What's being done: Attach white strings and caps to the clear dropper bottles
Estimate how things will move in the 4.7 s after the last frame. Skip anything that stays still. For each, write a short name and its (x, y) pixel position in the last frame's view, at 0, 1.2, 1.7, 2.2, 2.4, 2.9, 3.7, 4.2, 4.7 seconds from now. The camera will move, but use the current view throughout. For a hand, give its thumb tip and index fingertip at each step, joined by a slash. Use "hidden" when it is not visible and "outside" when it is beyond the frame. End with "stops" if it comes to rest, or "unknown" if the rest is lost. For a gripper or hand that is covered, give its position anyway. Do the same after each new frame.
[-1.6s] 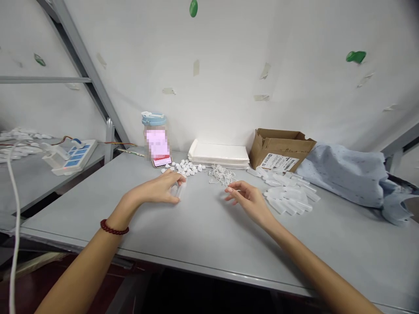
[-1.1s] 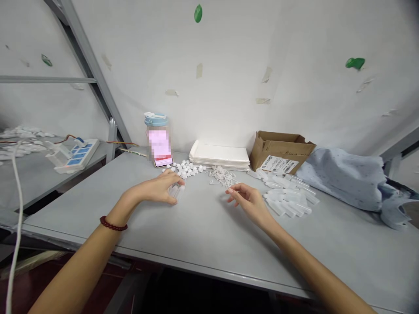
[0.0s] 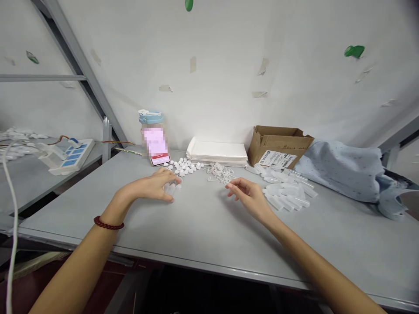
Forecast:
clear dropper bottle: hidden (257, 169) (260, 170) (230, 183) (229, 185) (229, 183) (228, 185) (229, 189) (227, 190)
white string dropper tip: hidden hidden (216, 183) (224, 180) (225, 181) stops
right hand: (229, 184)/(228, 188) (257, 177)/(252, 170) (260, 172)/(256, 167) (230, 188)/(228, 183) (227, 190)/(225, 185) (228, 190)/(225, 177) (227, 187)/(228, 182) (229, 184)/(233, 183) (227, 187)/(228, 186)

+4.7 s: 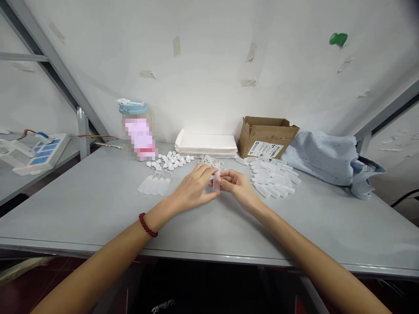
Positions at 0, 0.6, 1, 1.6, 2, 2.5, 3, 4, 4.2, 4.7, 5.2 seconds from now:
clear dropper bottle: (217, 181) (180, 181) (174, 184) (170, 185) stops
white string dropper tip: (217, 171) hidden hidden hidden hidden hidden hidden hidden hidden (172, 176) (172, 176)
clear dropper bottle: hidden hidden hidden hidden hidden hidden (242, 161) (242, 161) (244, 162) (227, 167) (222, 168)
left hand: (217, 189)/(221, 176) (181, 191)/(184, 176) (175, 195)/(178, 179) (172, 195)/(175, 181) (171, 197)/(173, 181) (179, 172)/(172, 169) (217, 174)/(219, 173) (219, 161)/(215, 160) (218, 162)/(216, 161) (224, 164)/(222, 163) (222, 159)/(220, 160)
right hand: (216, 178)/(217, 178) (217, 176)/(218, 174) (217, 176)/(218, 175) (218, 176)/(219, 176) (218, 177)/(219, 176) (226, 168)/(227, 167) (250, 165)/(246, 162) (245, 169)/(239, 164) (247, 166)/(239, 160) (225, 171)/(222, 166) (223, 174)/(218, 164)

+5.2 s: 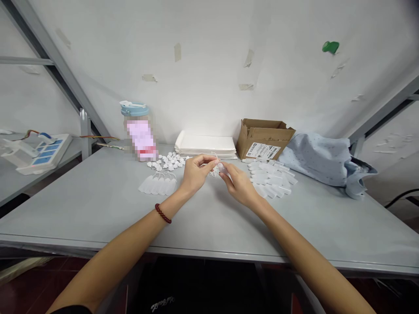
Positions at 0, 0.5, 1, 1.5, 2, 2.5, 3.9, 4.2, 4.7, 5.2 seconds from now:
clear dropper bottle: (221, 168) (223, 170) (224, 172) (225, 172) (223, 171) (221, 173) (178, 186) (179, 187) (189, 188) (188, 189)
white string dropper tip: (217, 158) (221, 162) (224, 162) (225, 159) (223, 155) (221, 157) (180, 173) (183, 173) hidden hidden
left hand: (220, 160)/(218, 161) (222, 166)/(225, 166) (224, 169)/(230, 170) (222, 168)/(227, 166) (219, 167)/(224, 166) (225, 182)/(224, 168) (179, 197)/(181, 183) (179, 197)/(180, 182) (190, 200)/(191, 181) (188, 201)/(194, 181)

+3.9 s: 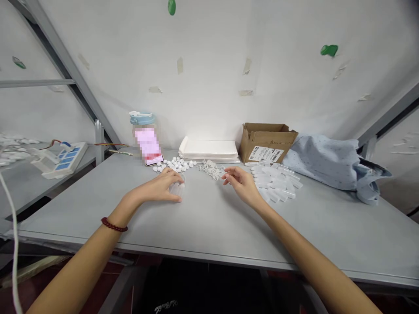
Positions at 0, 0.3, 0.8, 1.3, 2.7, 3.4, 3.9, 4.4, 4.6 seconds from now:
clear dropper bottle: (181, 189) (182, 191) (191, 191) (190, 193) (181, 190) (177, 189) stops
clear dropper bottle: hidden hidden hidden hidden hidden hidden (261, 192) (255, 190) (250, 189)
left hand: (182, 200)/(184, 186) (182, 200)/(183, 186) (193, 203)/(194, 185) (191, 204)/(197, 185) (182, 201)/(185, 184) (215, 176)/(215, 171) (213, 175)/(215, 175) (213, 175)/(217, 173) (214, 182)/(219, 180)
right hand: (227, 175)/(225, 172) (228, 175)/(225, 173) (227, 176)/(225, 173) (227, 176)/(225, 173) (227, 177)/(224, 174) (251, 170)/(247, 167) (257, 187)/(260, 187) (259, 196)/(262, 196) (254, 194)/(257, 194)

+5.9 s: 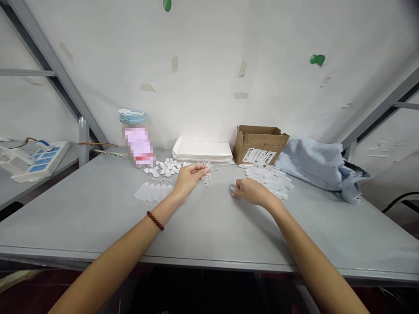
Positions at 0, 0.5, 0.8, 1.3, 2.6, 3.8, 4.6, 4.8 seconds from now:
clear dropper bottle: (233, 188) (231, 187) (224, 177) (219, 178) (215, 181) (220, 180) (219, 181) (216, 182)
white string dropper tip: (208, 169) (207, 169) (210, 172) (211, 172) (211, 171) (219, 168) stops
left hand: (209, 171)/(208, 171) (208, 172)/(209, 172) (212, 173)/(210, 175) (212, 173)/(210, 175) (210, 177)/(212, 177) (215, 180)/(221, 178) (219, 191)/(222, 173) (218, 192)/(220, 175)
right hand: (236, 193)/(241, 195) (233, 190)/(238, 193) (222, 180)/(225, 179) (217, 181)/(219, 179) (215, 185)/(215, 187) (217, 177)/(221, 174) (216, 178)/(220, 176) (214, 181)/(219, 178)

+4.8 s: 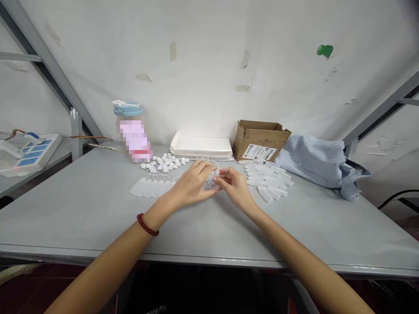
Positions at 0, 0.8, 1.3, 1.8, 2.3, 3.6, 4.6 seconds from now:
clear dropper bottle: (215, 179) (185, 183) (180, 187) stops
left hand: (217, 188)/(220, 172) (184, 193)/(187, 179) (179, 198)/(182, 182) (178, 199)/(181, 182) (178, 200)/(181, 184) (181, 200)/(183, 185) (177, 200)/(180, 184)
right hand: (213, 177)/(218, 174) (207, 184)/(208, 177) stops

